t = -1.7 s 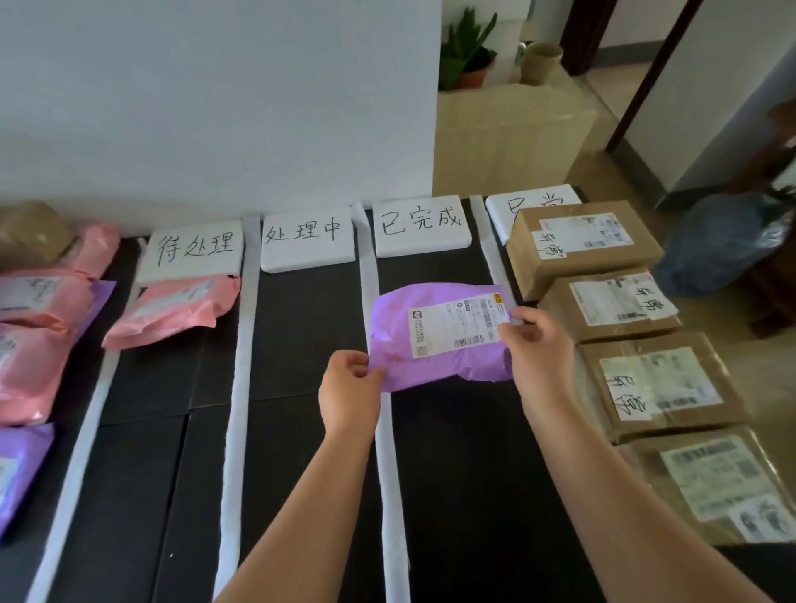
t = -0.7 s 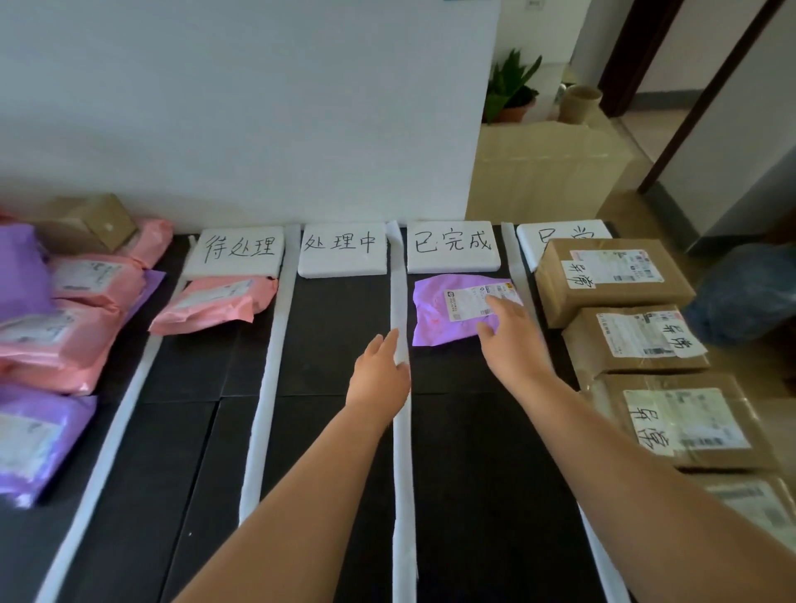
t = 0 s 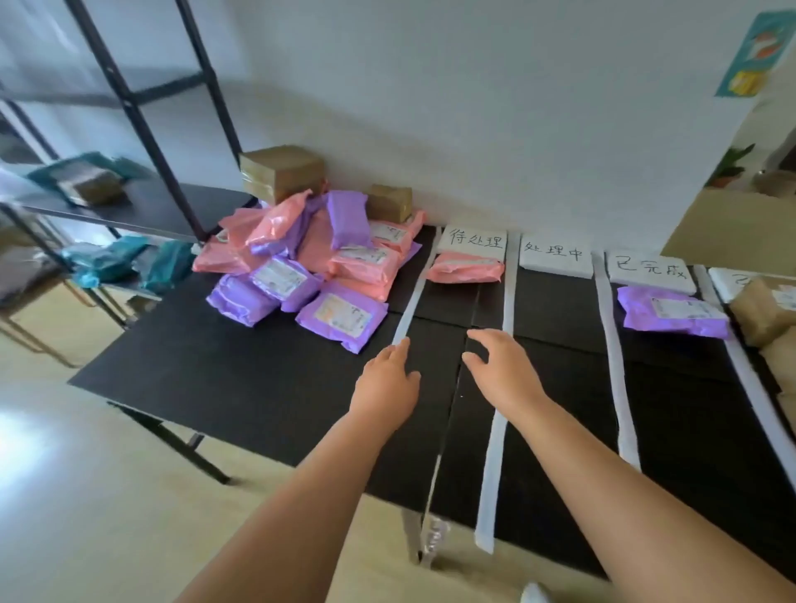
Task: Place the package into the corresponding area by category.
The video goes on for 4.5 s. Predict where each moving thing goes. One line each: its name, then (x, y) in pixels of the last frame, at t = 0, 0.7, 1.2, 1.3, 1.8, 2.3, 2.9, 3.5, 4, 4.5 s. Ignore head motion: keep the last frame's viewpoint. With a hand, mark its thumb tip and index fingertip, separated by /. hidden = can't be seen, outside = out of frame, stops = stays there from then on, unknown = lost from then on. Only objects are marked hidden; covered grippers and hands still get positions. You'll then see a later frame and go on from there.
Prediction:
purple mailer with orange 3-3230 on its label: (342, 316) (342, 316) (349, 321) (350, 323) (352, 332) (352, 302) (298, 229) (267, 190) (250, 177) (254, 166)
left hand: (415, 370)/(403, 334) (277, 355)/(273, 329) (285, 327)/(288, 310) (291, 323)/(295, 308) (293, 323)/(302, 318) (283, 288)/(293, 278) (225, 183)/(231, 177) (164, 134)/(162, 147) (119, 111)/(140, 133) (121, 117)/(132, 127)
right hand: (464, 352)/(469, 325) (335, 340)/(346, 326) (343, 328)/(356, 327) (348, 329)/(360, 331) (349, 331)/(358, 332) (352, 279)/(352, 279) (269, 171)/(255, 165) (216, 158)/(209, 165) (195, 133)/(185, 149) (192, 126)/(218, 146)

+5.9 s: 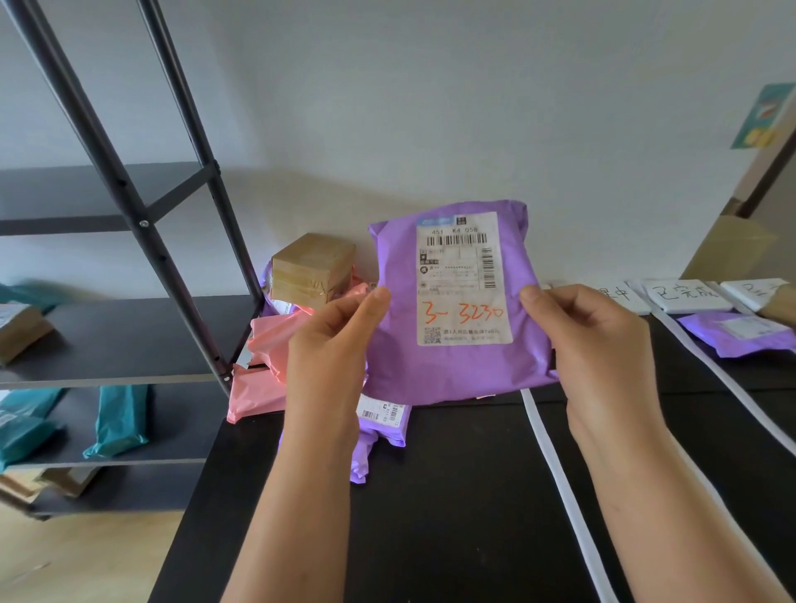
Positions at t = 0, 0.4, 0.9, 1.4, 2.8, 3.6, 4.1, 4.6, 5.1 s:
purple mailer with orange 3-3230 on its label: (458, 302) (445, 350) (563, 442) outside outside (738, 334) (721, 344) (728, 337) (735, 334)
left hand: (380, 288)/(387, 297) (397, 332)/(399, 323) (533, 399)/(544, 397) outside/(787, 436) outside (739, 332)/(718, 324) (723, 346)/(711, 327) (741, 346)/(721, 326) (763, 372)/(739, 338)
right hand: (525, 289)/(523, 312) (505, 357)/(509, 336) (633, 442)/(647, 413) outside outside (791, 332)/(786, 319) (770, 353)/(748, 322) (782, 350)/(763, 321) outside/(783, 324)

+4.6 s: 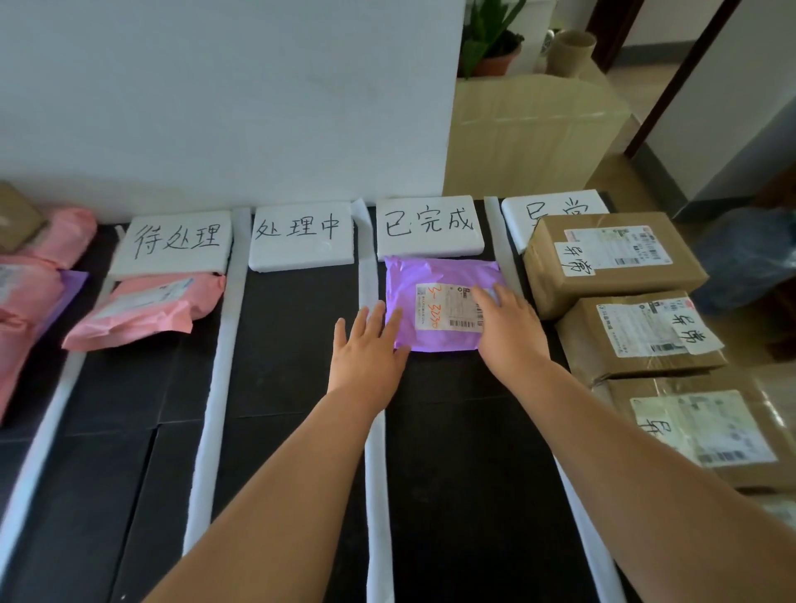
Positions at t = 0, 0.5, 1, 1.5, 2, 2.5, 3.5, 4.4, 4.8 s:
left hand: (404, 338)/(396, 299) (287, 440)/(273, 374) outside outside outside outside outside unknown
right hand: (483, 335)/(477, 285) (365, 402)/(368, 342) outside outside outside outside outside unknown

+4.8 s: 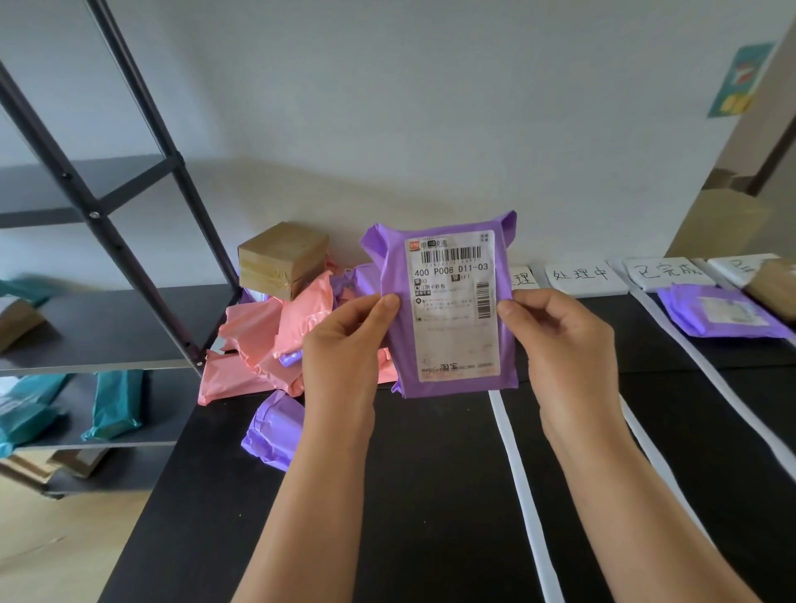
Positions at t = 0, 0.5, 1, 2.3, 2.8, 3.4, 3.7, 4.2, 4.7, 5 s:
purple mailer with 400 P008 label: (448, 307) (470, 304) (434, 328) (425, 308) (396, 288) (329, 287) (350, 357) (559, 442) outside outside
left hand: (390, 298)/(400, 300) (417, 307)/(421, 318) (381, 307)/(388, 307) (372, 327)/(385, 327) (315, 322)/(325, 310) (211, 297)/(223, 292) (284, 322)/(273, 328) (533, 382)/(545, 384) outside/(787, 435) outside
right hand: (502, 303)/(506, 309) (523, 290)/(516, 298) (484, 308)/(480, 305) (492, 342)/(493, 335) (431, 300)/(433, 281) (367, 313)/(373, 289) (402, 339)/(438, 266) (649, 460)/(656, 442) outside outside

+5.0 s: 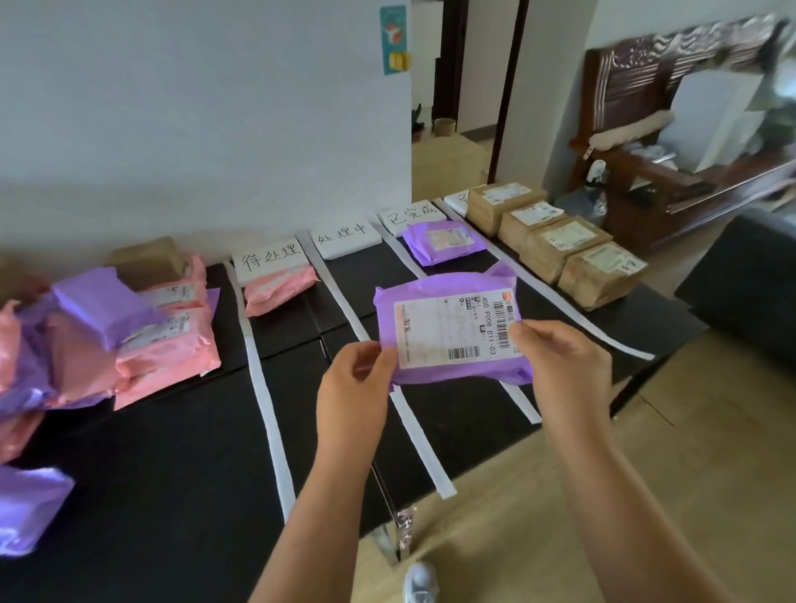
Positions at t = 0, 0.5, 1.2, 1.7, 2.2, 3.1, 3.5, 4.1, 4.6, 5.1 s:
purple mailer with 400 P008 label: (450, 329) (415, 284) (380, 266) (365, 253) stops
purple mailer with A09 label: (30, 507) (30, 507) (30, 507) (30, 507) (30, 507) (30, 507) (30, 507) (27, 504) (27, 499) outside
left hand: (391, 347)/(385, 344) (374, 296)/(364, 294) (368, 274)/(364, 273) (360, 264)/(351, 262) (339, 285)/(313, 276) outside outside outside outside outside
right hand: (515, 331)/(513, 329) (452, 284)/(455, 268) (409, 257)/(406, 250) (393, 250)/(388, 243) (381, 253)/(379, 239) (101, 475)/(92, 446) (31, 502)/(33, 476) (8, 533)/(37, 503) outside/(5, 489) outside

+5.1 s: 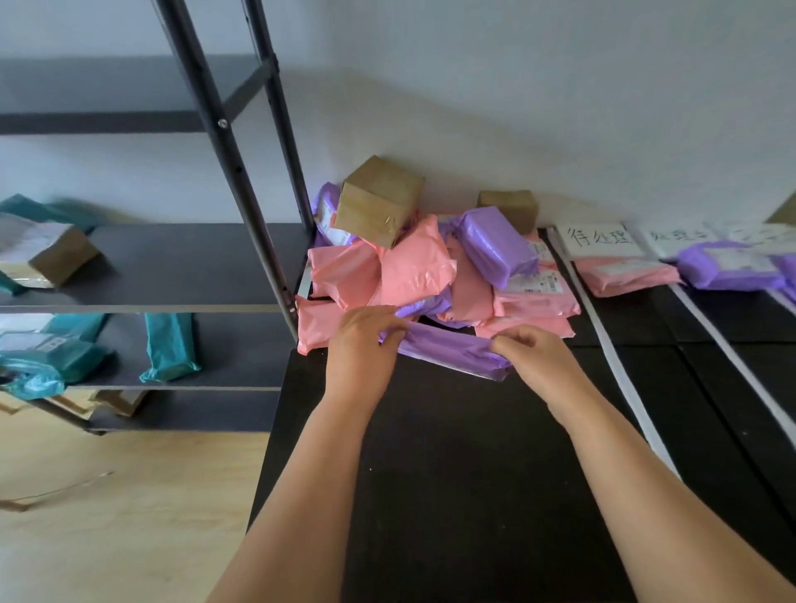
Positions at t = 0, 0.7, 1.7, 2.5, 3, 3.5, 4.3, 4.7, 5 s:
purple mailer with A09 label: (450, 349) (442, 352) (464, 296) (457, 256) (452, 236) (470, 272) (448, 248) (449, 268) (457, 275)
left hand: (394, 330)/(407, 324) (400, 292)/(404, 273) (406, 289)/(411, 295) (411, 276)/(410, 254) (389, 204)/(405, 214) (404, 200)/(414, 226) (405, 218)/(410, 233) (393, 236)/(399, 250) (404, 246)/(414, 269)
right hand: (492, 343)/(489, 347) (461, 327)/(463, 340) (529, 264)/(541, 235) (515, 259)/(518, 255) (524, 240)/(523, 236) (561, 196)/(545, 218) (523, 222)/(503, 235) (510, 255)/(510, 259) (522, 272)/(519, 277)

